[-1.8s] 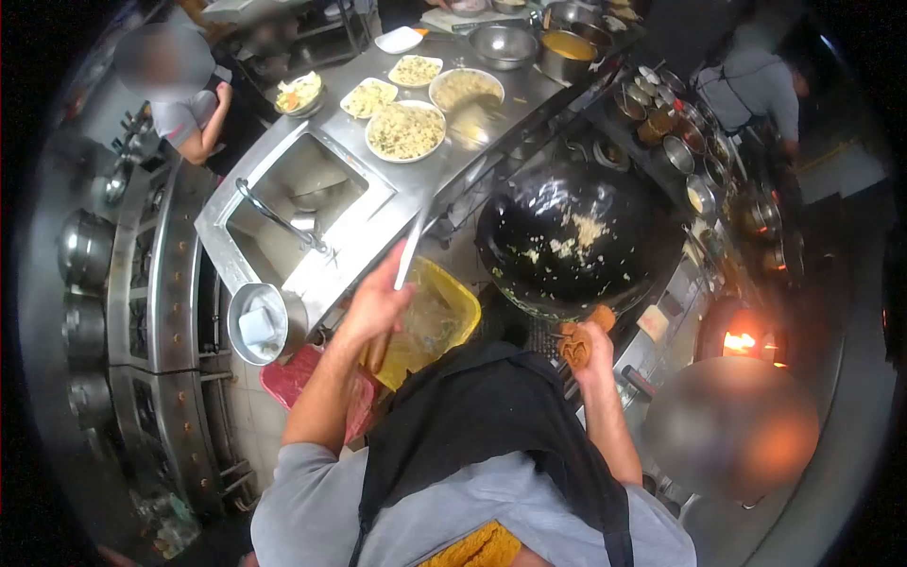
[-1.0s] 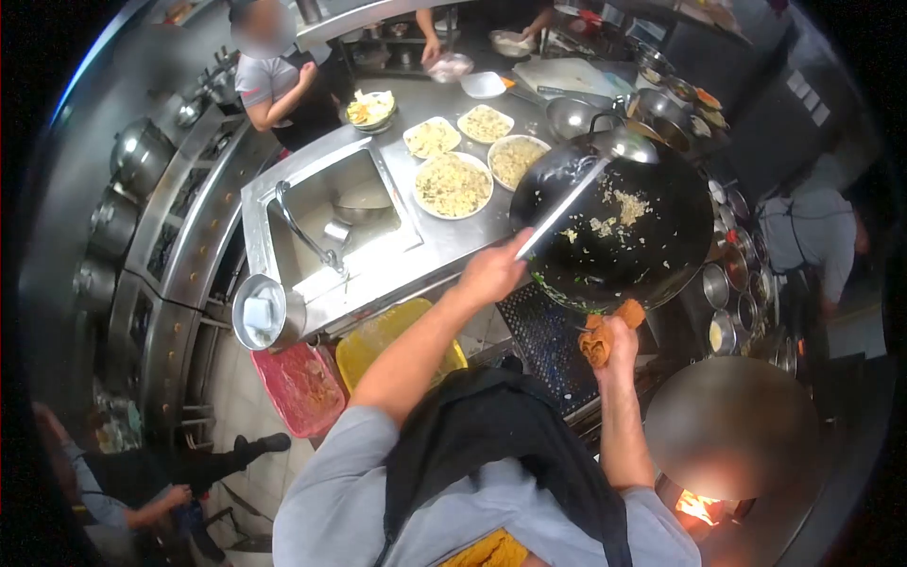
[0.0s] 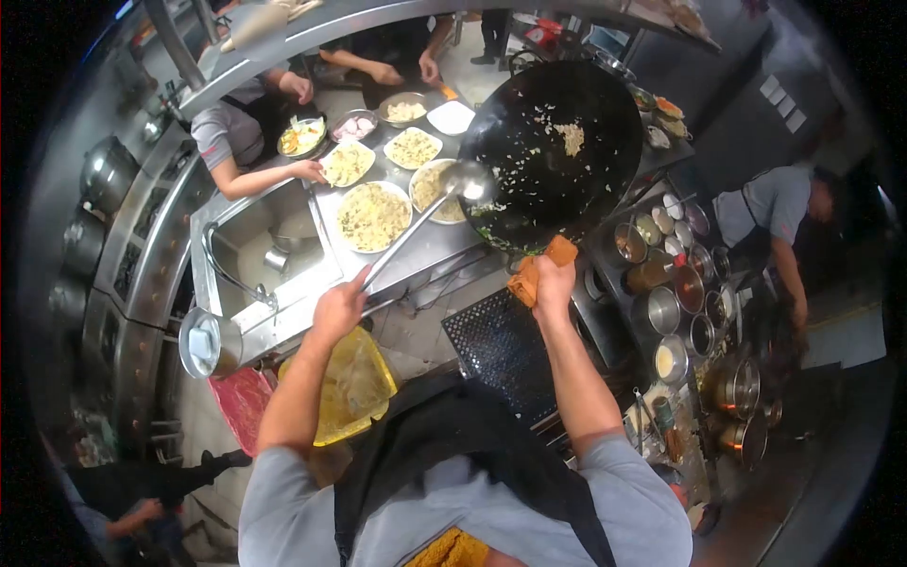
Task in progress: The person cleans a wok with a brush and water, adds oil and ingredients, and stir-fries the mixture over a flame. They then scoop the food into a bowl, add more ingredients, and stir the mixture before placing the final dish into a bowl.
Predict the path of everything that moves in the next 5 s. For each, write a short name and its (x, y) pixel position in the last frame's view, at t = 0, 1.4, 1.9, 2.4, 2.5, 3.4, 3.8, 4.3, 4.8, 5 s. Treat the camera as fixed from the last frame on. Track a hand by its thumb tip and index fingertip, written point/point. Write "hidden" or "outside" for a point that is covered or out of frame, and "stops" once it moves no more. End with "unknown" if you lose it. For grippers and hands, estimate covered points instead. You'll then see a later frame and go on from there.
black wok: (551, 155) (631, 362) (621, 562) (629, 545) (635, 542) (647, 525) stops
long metal ladle: (412, 230) (510, 326) (544, 402) (657, 427) (696, 453) (703, 529) outside outside outside outside
orange cloth: (540, 271) (597, 467) outside (591, 558) (601, 548) (622, 511) (481, 517) (422, 509) (436, 520) (465, 524)
left hand: (371, 291)/(377, 259) (432, 369)/(444, 343) (459, 398)/(481, 383) (587, 420)/(613, 407) (633, 442)/(658, 432) (691, 480)/(695, 483) outside outside outside outside
right hand: (540, 254)/(545, 242) (611, 448)/(609, 448) outside (607, 563)/(605, 555) (616, 552)/(615, 543) (639, 525)/(633, 518) (499, 542)/(495, 535) (429, 536)/(428, 531) (451, 546)/(450, 543) (486, 549)/(484, 542)

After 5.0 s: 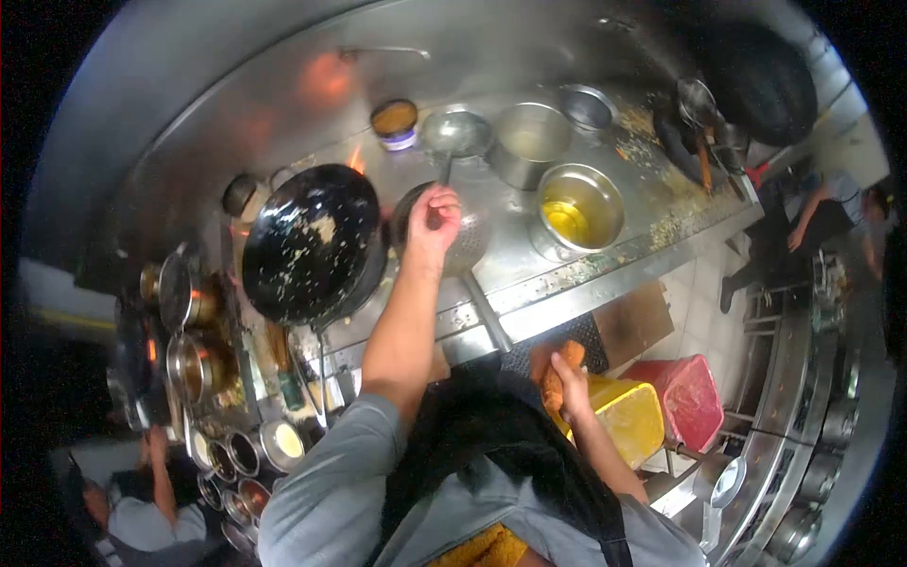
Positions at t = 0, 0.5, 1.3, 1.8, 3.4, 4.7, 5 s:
long metal ladle: (446, 170) (292, 325) (255, 300) (459, 181) (238, 367) (419, 186) (272, 283)
orange cloth: (561, 374) (373, 339) (417, 367) (422, 360) stops
left hand: (435, 186)/(431, 189) (290, 366)/(301, 351) (299, 387)/(272, 358) (468, 220)/(464, 207) (252, 437)/(240, 405) (413, 203)/(412, 209) (277, 310)/(278, 311)
right hand: (554, 353)/(548, 351) (359, 316)/(356, 324) (403, 360)/(419, 342) (467, 381)/(472, 376) (466, 387)/(473, 375) (564, 372)/(567, 366) (345, 365)/(338, 350)

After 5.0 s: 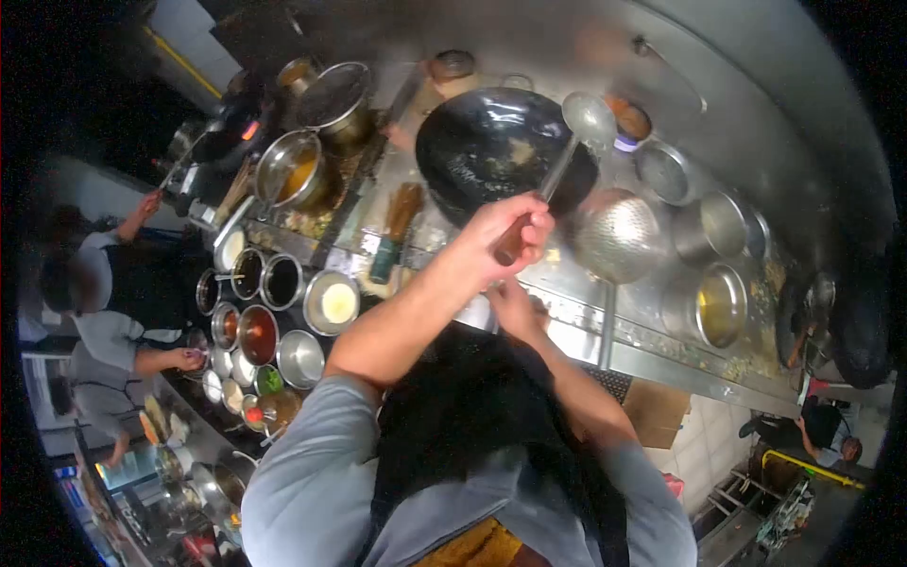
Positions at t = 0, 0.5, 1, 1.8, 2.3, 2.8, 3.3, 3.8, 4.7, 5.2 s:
long metal ladle: (557, 173) (398, 154) (454, 191) (442, 175) (447, 206) (447, 191) (441, 193) (436, 189) (407, 179) (395, 170)
bamboo wok brush: (397, 230) (389, 223) (541, 169) (546, 148) (532, 156) (521, 140) (506, 175) (566, 150) (526, 108) (530, 159)
left hand: (539, 198)/(537, 198) (350, 209)/(371, 178) (425, 230)/(435, 218) (424, 213)/(431, 197) (419, 241)/(431, 239) (425, 232)/(429, 232) (425, 229)/(430, 222) (411, 241)/(420, 226) (353, 220)/(369, 199) (326, 189)/(335, 182)
right hand: (487, 283)/(491, 265) (377, 244)/(392, 228) (549, 218)/(563, 188) (552, 168)/(556, 146) (543, 178)/(548, 154) (533, 165)/(542, 141) (531, 204)/(541, 182) (573, 188)/(591, 167) (539, 153)/(554, 127) (536, 172)/(552, 156)

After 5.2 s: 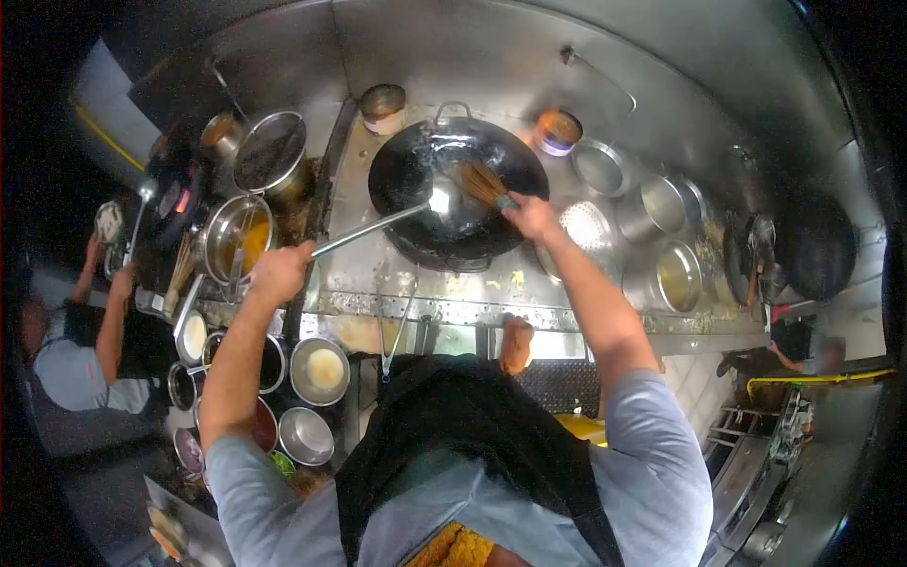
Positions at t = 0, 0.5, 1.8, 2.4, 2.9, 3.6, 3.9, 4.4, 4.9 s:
long metal ladle: (371, 227) (365, 217) (392, 232) (676, 296) (668, 305) stops
bamboo wok brush: (489, 189) (507, 183) (550, 228) (679, 415) (709, 378) (485, 169) (505, 200) (474, 208) (449, 208)
left hand: (301, 259)/(308, 249) (324, 264)/(327, 245) (350, 310)/(350, 306) (637, 325)/(647, 304) (668, 403)/(676, 374) (469, 204)/(472, 179) (477, 217)/(487, 189) (459, 233)/(465, 205) (433, 228)/(438, 206)
right hand: (505, 203)/(513, 183) (523, 214)/(531, 191) (553, 255)/(566, 235) (662, 443)/(667, 437) (662, 422)/(686, 412) (459, 268)/(460, 264) (465, 269)/(464, 264) (532, 316)/(536, 305) (537, 361)/(542, 352)

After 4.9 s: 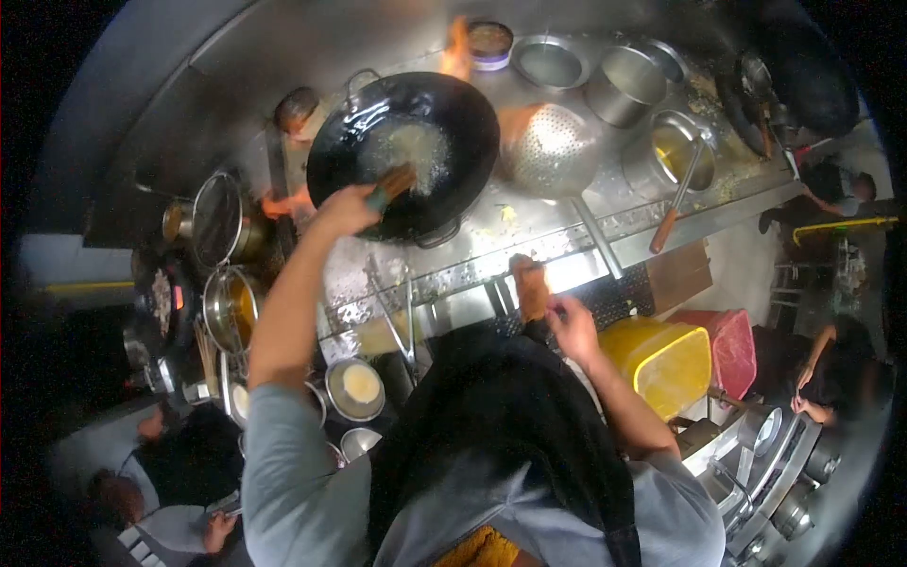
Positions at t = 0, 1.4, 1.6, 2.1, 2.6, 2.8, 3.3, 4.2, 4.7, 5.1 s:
black wok: (402, 155) (406, 154) (409, 155) (406, 154) (409, 158) (408, 161) (413, 164) (430, 218) (441, 194) (412, 190)
bamboo wok brush: (388, 189) (360, 234) (336, 159) (375, 202) (397, 153) (403, 186) (400, 138) (267, 298) (308, 306) (350, 286)
left hand: (379, 220)/(379, 192) (329, 261)/(340, 221) (326, 184)/(328, 170) (353, 225)/(358, 206) (381, 174)/(382, 155) (379, 191)/(386, 169) (386, 159)/(379, 137) (312, 437)/(262, 398) (341, 389)/(305, 366) (372, 319)/(344, 306)
right hand: (549, 309)/(552, 297) (430, 242)/(433, 241) (429, 244)/(429, 244) (426, 243)/(429, 242) (424, 246)/(427, 247) (421, 249)/(426, 248) (422, 251)/(427, 250) (448, 343)/(464, 335) (479, 314)/(495, 308) (433, 296)/(449, 292)

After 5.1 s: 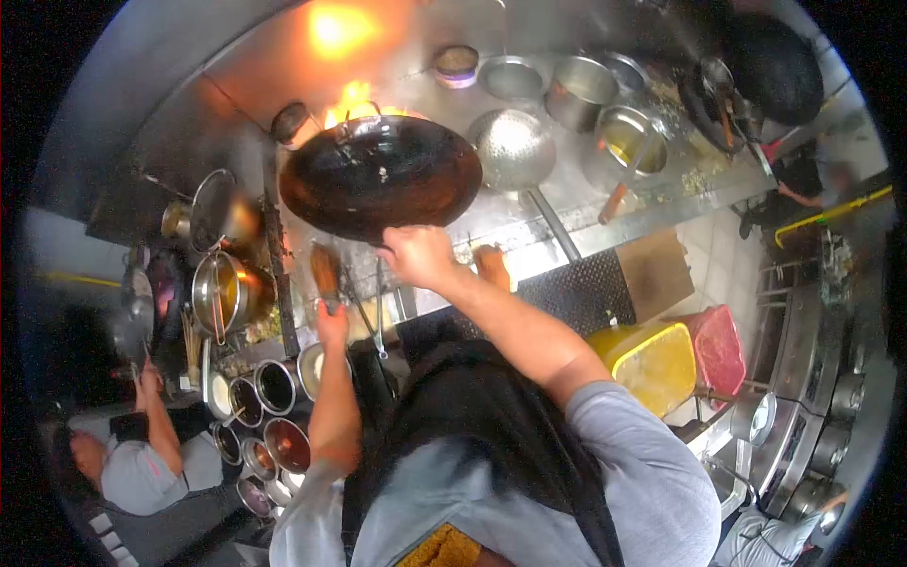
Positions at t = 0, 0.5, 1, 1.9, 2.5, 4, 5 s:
black wok: (380, 177) (379, 156) stops
long metal ladle: (629, 170) (629, 170) (604, 137) (543, 98) (544, 83) (538, 85) (541, 138)
left hand: (344, 304)/(319, 292) (338, 293)/(331, 278) (354, 324)/(350, 316) (435, 379)/(431, 379) (415, 287)/(409, 280) (411, 345)/(408, 337) (344, 306)/(324, 297)
right hand: (384, 246)/(398, 242) (432, 199)/(440, 181) (584, 170)/(583, 171) (561, 134)/(556, 132) (559, 87)/(562, 89) (556, 81)/(556, 84) (560, 211)/(568, 180)

